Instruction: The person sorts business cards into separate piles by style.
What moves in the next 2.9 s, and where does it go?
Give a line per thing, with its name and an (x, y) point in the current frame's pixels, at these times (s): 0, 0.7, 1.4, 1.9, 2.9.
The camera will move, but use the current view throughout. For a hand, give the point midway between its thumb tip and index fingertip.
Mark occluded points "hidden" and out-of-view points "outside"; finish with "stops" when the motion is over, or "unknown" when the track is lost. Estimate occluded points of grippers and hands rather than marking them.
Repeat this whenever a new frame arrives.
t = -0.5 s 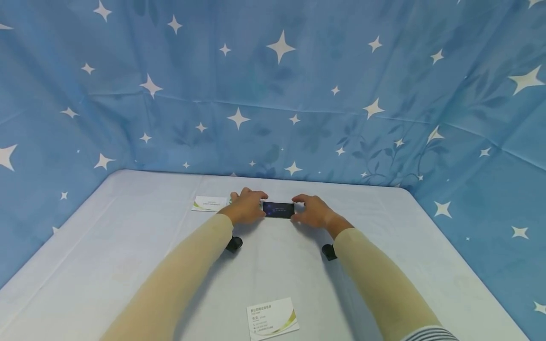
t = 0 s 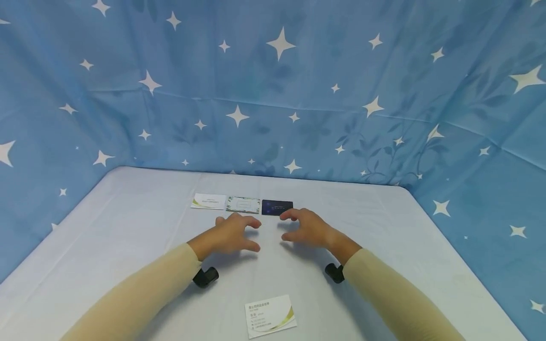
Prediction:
white business card with yellow swoosh: (270, 316) (270, 316) (263, 302) (255, 271) (215, 202)
left hand: (265, 238) (261, 289) (261, 292) (252, 275) (213, 203)
right hand: (285, 229) (279, 305) (280, 300) (272, 272) (227, 204)

